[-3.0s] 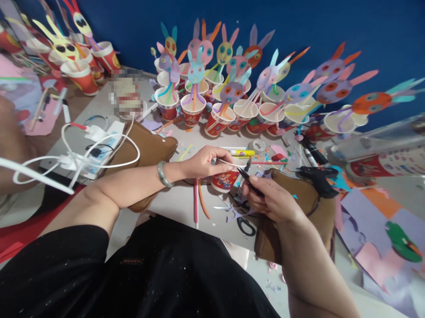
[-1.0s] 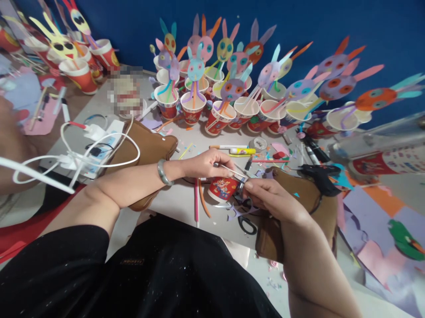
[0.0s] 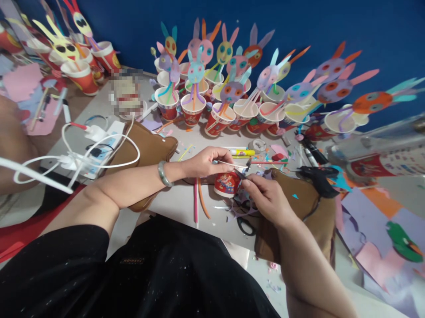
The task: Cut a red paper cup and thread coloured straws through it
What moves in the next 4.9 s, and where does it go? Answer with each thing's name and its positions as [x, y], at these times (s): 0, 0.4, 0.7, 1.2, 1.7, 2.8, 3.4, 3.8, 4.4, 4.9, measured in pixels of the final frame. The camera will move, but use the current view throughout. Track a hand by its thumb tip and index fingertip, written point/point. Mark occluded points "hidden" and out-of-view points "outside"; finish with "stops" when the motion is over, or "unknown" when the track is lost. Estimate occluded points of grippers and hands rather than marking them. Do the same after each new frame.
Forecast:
red paper cup: [227, 182] [230, 181] [230, 182] [231, 182] [231, 182] [225, 182] [225, 183] [226, 183] [228, 184] [232, 175]
small black snips: [244, 178] [246, 178] [247, 177] [246, 176] [246, 176] [246, 179] [246, 179] [246, 180] [270, 178] [251, 179]
right hand: [241, 180]/[247, 194] [241, 180]/[246, 188] [241, 179]/[245, 186] [243, 179]/[246, 186] [243, 178]/[247, 188] [244, 179]/[246, 196] [244, 180]/[247, 198] [244, 181]/[250, 199] [255, 182]/[255, 184] [251, 177]/[250, 192]

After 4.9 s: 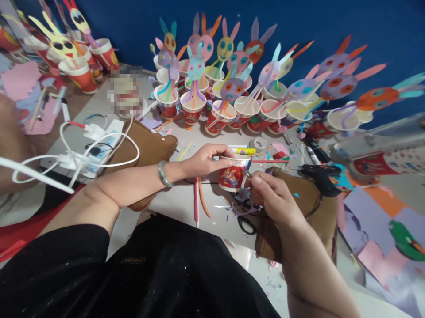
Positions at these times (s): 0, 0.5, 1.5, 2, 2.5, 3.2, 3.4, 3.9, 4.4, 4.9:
red paper cup: [233, 174] [235, 167] [237, 165] [236, 167] [234, 174] [232, 180] [231, 182] [229, 186] [231, 173] [226, 172]
left hand: [239, 164]/[234, 164] [238, 164]/[235, 163] [239, 166]/[234, 168] [239, 161]/[235, 163] [241, 164]/[235, 164] [242, 167]/[235, 168] [241, 168]/[233, 169] [242, 169]/[231, 172] [238, 164]/[235, 163] [233, 163]/[235, 163]
right hand: [252, 176]/[251, 191] [252, 170]/[243, 187] [247, 171]/[241, 185] [248, 172]/[243, 190] [245, 174]/[249, 180] [247, 175]/[251, 181] [247, 177]/[251, 182] [248, 180]/[251, 187] [246, 178]/[249, 186] [244, 180]/[247, 183]

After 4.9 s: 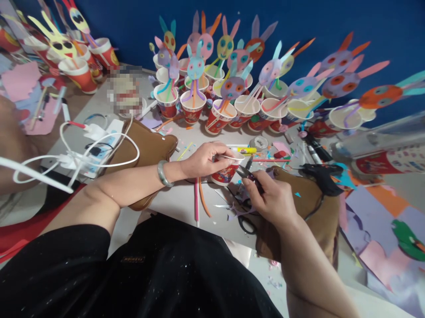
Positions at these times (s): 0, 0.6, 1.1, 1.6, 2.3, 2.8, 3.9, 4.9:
small black snips: [250, 177] [248, 176] [249, 180] [250, 185] [253, 189] [254, 186] [253, 180] [255, 180]
left hand: [233, 162]/[235, 162] [233, 164]/[235, 167] [233, 169]/[234, 170] [239, 175]/[235, 177] [239, 179]/[236, 181] [240, 177]/[234, 178] [238, 166]/[234, 166] [241, 173]/[237, 170]
right hand: [244, 179]/[247, 182] [243, 180]/[249, 182] [245, 184]/[251, 189] [246, 188]/[256, 194] [251, 192]/[258, 202] [250, 188]/[262, 202] [248, 183]/[255, 191] [249, 181]/[257, 191]

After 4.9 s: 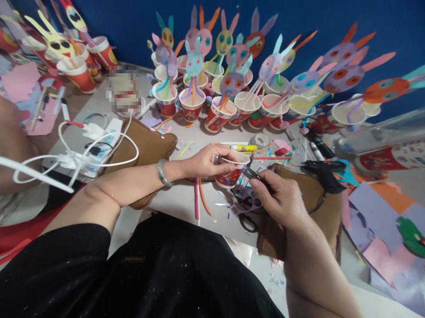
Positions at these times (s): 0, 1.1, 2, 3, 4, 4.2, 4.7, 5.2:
red paper cup: [230, 171] [226, 182] [232, 180] [252, 166] [242, 188] [237, 194] [234, 162] [232, 162]
small black snips: [256, 178] [248, 181] [253, 186] [275, 171] [262, 172] [266, 170] [260, 177] [248, 179]
left hand: [241, 170]/[237, 168] [240, 180]/[232, 171] [239, 180]/[234, 175] [244, 160]/[231, 161] [240, 194]/[255, 183] [239, 189]/[260, 186] [230, 170]/[250, 151] [231, 172]/[250, 149]
right hand: [249, 179]/[257, 189] [245, 186]/[253, 190] [251, 191]/[259, 196] [245, 178]/[256, 161] [251, 194]/[244, 180] [247, 182]/[244, 167] [250, 178]/[254, 179] [241, 183]/[245, 183]

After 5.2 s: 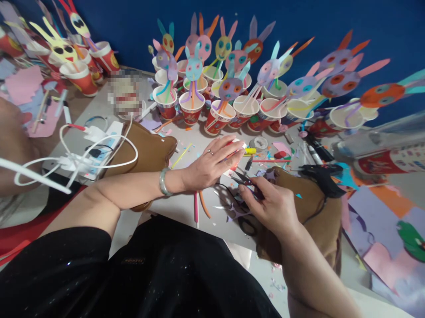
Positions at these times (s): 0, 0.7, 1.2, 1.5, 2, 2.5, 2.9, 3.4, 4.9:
red paper cup: [231, 165] [231, 164] [233, 166] [235, 167] [236, 172] [234, 185] [234, 187] [242, 164] [249, 168]
small black snips: [246, 182] [246, 180] [245, 182] [245, 182] [252, 182] [273, 173] [261, 176] [274, 173] [271, 174]
left hand: [230, 175]/[248, 153] [226, 171]/[246, 149] [223, 168]/[246, 149] [225, 169]/[248, 151] [226, 171]/[250, 155] [234, 176]/[238, 169] [236, 170]/[237, 162] [239, 171]/[231, 157] [235, 175]/[239, 166]
right hand: [240, 186]/[244, 187] [240, 185]/[244, 186] [240, 185]/[245, 191] [241, 185]/[245, 191] [246, 184]/[248, 190] [253, 175]/[252, 175] [246, 185]/[260, 186] [244, 174]/[255, 172] [234, 179]/[254, 167]

